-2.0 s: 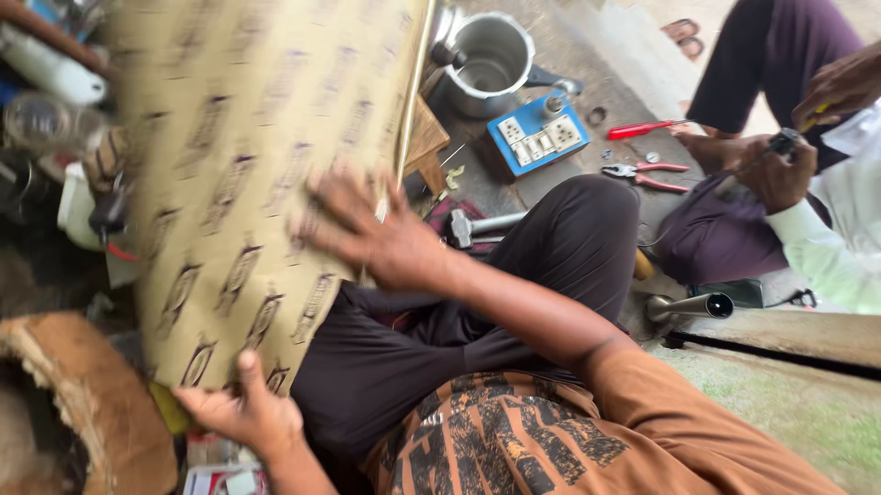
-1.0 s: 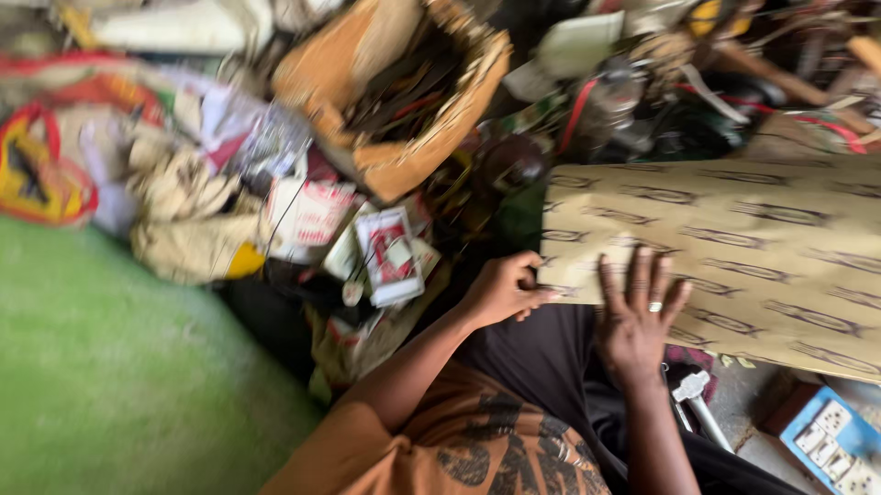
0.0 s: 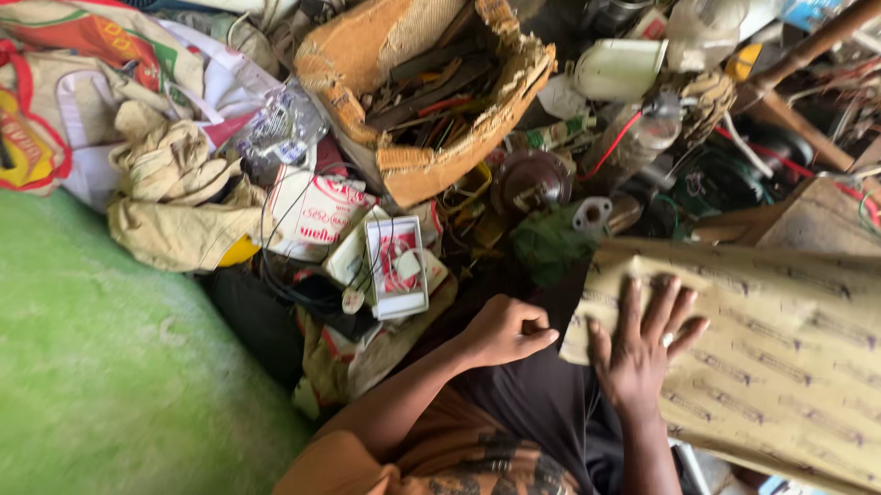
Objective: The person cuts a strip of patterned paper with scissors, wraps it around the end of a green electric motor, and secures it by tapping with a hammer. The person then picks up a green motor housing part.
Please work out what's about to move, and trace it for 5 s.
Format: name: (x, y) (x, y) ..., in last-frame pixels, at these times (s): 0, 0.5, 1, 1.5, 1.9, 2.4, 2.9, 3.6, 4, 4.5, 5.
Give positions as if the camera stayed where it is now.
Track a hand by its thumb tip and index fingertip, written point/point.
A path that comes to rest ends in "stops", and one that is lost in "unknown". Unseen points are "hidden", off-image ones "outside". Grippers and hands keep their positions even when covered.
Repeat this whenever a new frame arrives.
large tan patterned paper sheet: (750, 351) (690, 322) (777, 334) outside outside outside outside outside outside outside outside
large metal scissors: hidden hidden hidden hidden (490, 160) (681, 391) (667, 473) (587, 480) (576, 460) (642, 431) (647, 413)
left hand: (554, 335)/(541, 336) (559, 307)/(550, 309) (433, 111)/(426, 109) (423, 129)/(412, 120) (461, 229)/(454, 224) (645, 351)/(638, 336) (675, 403)/(673, 380) (687, 367)/(672, 348) (661, 233)/(643, 225) (683, 270)/(670, 265) (668, 298)/(661, 250)
right hand: (594, 316)/(637, 275) (595, 332)/(648, 292) (592, 328)/(641, 288) (616, 321)/(664, 280) (687, 341)/(741, 309) (735, 435)/(710, 422) outside/(653, 454) outside outside/(604, 468) (601, 461)/(616, 433) (616, 453)/(620, 417)

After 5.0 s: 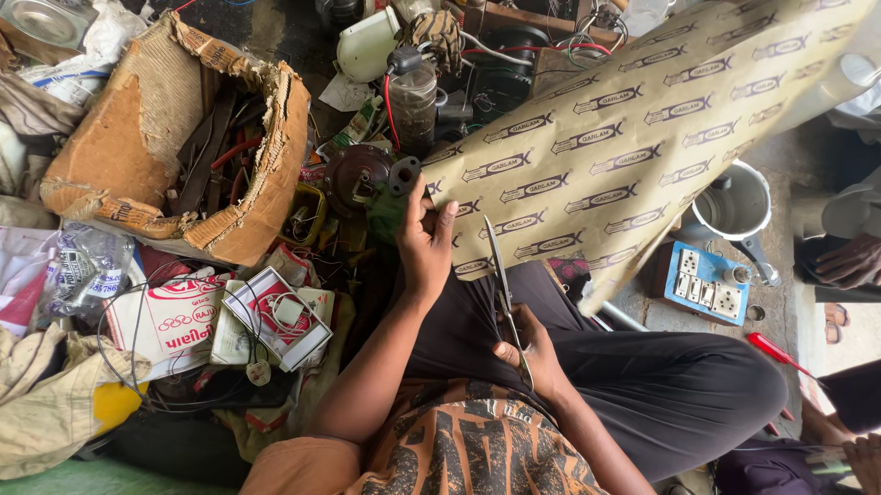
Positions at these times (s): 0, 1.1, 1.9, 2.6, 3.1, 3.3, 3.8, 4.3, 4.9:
large tan patterned paper sheet: (626, 138) (629, 144) (636, 136) (625, 143) (632, 147) (645, 152) (663, 175) (680, 187) (688, 211)
large metal scissors: (507, 302) (503, 292) (500, 291) (500, 290) (516, 295) (520, 300) (534, 301) (536, 307) (554, 301)
left hand: (453, 207)/(424, 173) (473, 267)/(430, 190) (477, 267)/(434, 190) (480, 276)/(435, 193) (497, 299)/(463, 211) (502, 308)/(468, 222) (514, 334)/(488, 243) (518, 307)/(497, 226) (542, 291)/(521, 209)
right hand: (493, 349)/(498, 319) (487, 343)/(495, 314) (484, 340)/(493, 313) (484, 345)/(493, 320) (498, 340)/(503, 322) (503, 346)/(506, 325) (519, 344)/(515, 329) (517, 364)/(519, 340) (532, 369)/(528, 332)

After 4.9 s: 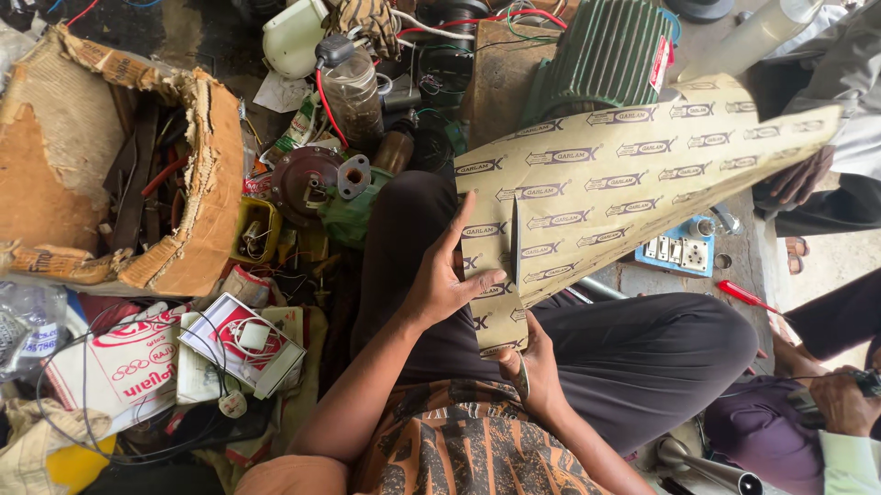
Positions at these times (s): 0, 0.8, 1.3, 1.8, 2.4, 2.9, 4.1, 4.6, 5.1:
large tan patterned paper sheet: (633, 179) (632, 209) (639, 222) (636, 223) (645, 224) (647, 238) (687, 263) (542, 262) (260, 258)
large metal scissors: (518, 282) (526, 284) (534, 280) (530, 272) (531, 273) (531, 276) (781, 332) (637, 350) (435, 358)
left hand: (502, 276)/(470, 194) (511, 302)/(487, 214) (513, 321)/(492, 236) (515, 260)/(492, 184) (521, 285)/(496, 198) (520, 303)/(501, 210) (571, 353)/(585, 333) unknown
right hand: (502, 356)/(497, 315) (519, 348)/(504, 308) (528, 339)/(504, 305) (514, 359)/(502, 314) (512, 360)/(506, 307) (510, 357)/(503, 312) (666, 374)/(684, 335) (580, 336)/(622, 308) (475, 369)/(455, 340)

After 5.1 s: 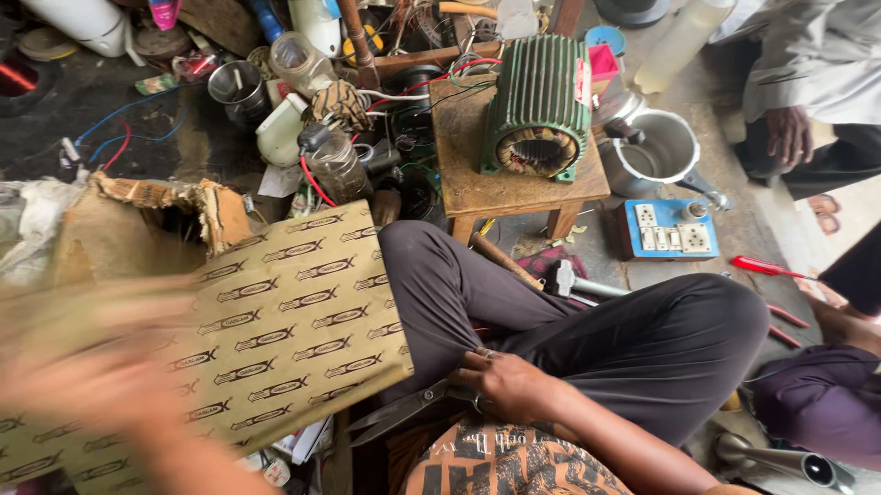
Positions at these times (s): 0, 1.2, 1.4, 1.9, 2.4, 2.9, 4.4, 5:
large tan patterned paper sheet: (234, 344) (246, 294) stops
large metal scissors: (427, 399) (446, 391) stops
left hand: (148, 335)/(72, 315) (508, 145)/(522, 133) (506, 149)/(518, 137) (510, 141)/(521, 129) (508, 165)/(518, 144) (509, 143)/(527, 120) (500, 174)/(471, 161) (507, 177)/(475, 187)
right hand: (482, 400)/(456, 375) (560, 158)/(561, 142) (560, 157)/(560, 144) (567, 155)/(567, 142) (560, 158)/(561, 143) (552, 155)/(552, 135) (563, 167)/(565, 141) (570, 170)/(573, 160)

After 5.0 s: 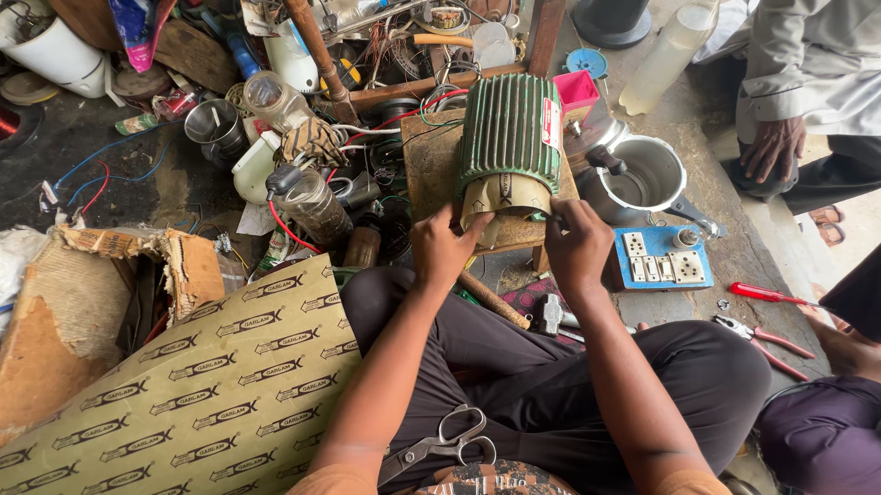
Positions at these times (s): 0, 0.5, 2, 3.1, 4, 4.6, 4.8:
large metal scissors: (432, 445) (432, 445) (432, 445) (432, 445) (434, 443) (472, 427) (496, 401)
tan paper strip: (505, 194) (503, 192) (511, 179) (484, 283) (327, 349) (281, 348) (304, 345)
left hand: (489, 216)/(457, 225) (487, 222)/(460, 201) (491, 170)/(510, 143) (410, 266)/(396, 235) (387, 387)/(278, 319) (352, 388)/(238, 321) (363, 373)/(248, 326)
right hand: (553, 210)/(555, 201) (530, 218)/(546, 203) (526, 199)/(538, 187) (516, 289)/(518, 289) (478, 457)/(459, 434) (510, 481)/(485, 405) (521, 466)/(495, 386)

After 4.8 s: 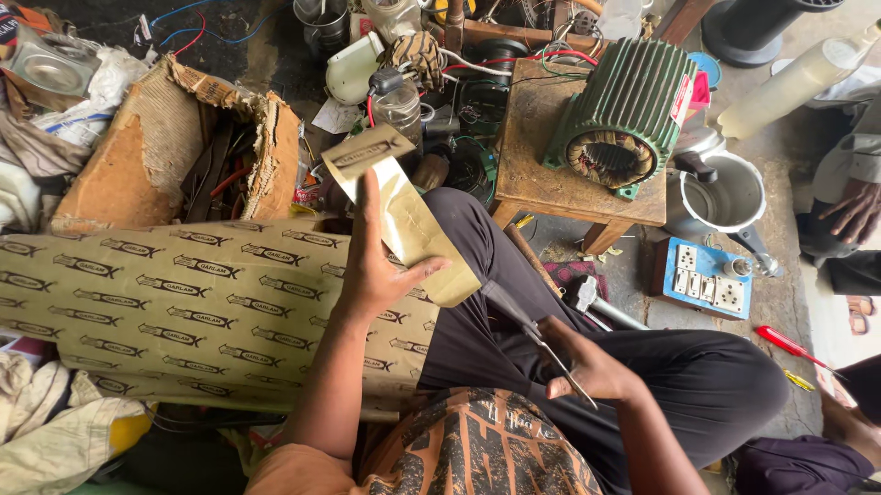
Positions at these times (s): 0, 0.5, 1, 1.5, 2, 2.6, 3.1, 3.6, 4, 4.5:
large metal scissors: (537, 340) (507, 322) (509, 319) (503, 318) (498, 323) (502, 321) (506, 320) (512, 317) (521, 309) (534, 305)
tan paper strip: (406, 216) (432, 211) (434, 213) (432, 211) (440, 214) (459, 230) (472, 242) (482, 256) (495, 264) (507, 290)
left hand: (444, 263)/(368, 178) (466, 261)/(402, 169) (468, 261)/(405, 168) (467, 261)/(408, 164) (473, 274)/(422, 169) (488, 287)/(444, 179) (499, 302)/(461, 194) (505, 315)/(472, 206) (514, 335)/(487, 223) (523, 356)/(501, 245)
right hand: (550, 398)/(532, 332) (512, 378)/(503, 334) (513, 379)/(504, 335) (509, 379)/(500, 336) (499, 385)/(494, 342) (504, 381)/(496, 343) (509, 378)/(496, 343) (513, 375)/(498, 346) (522, 371)/(504, 343) (538, 362)/(511, 322)

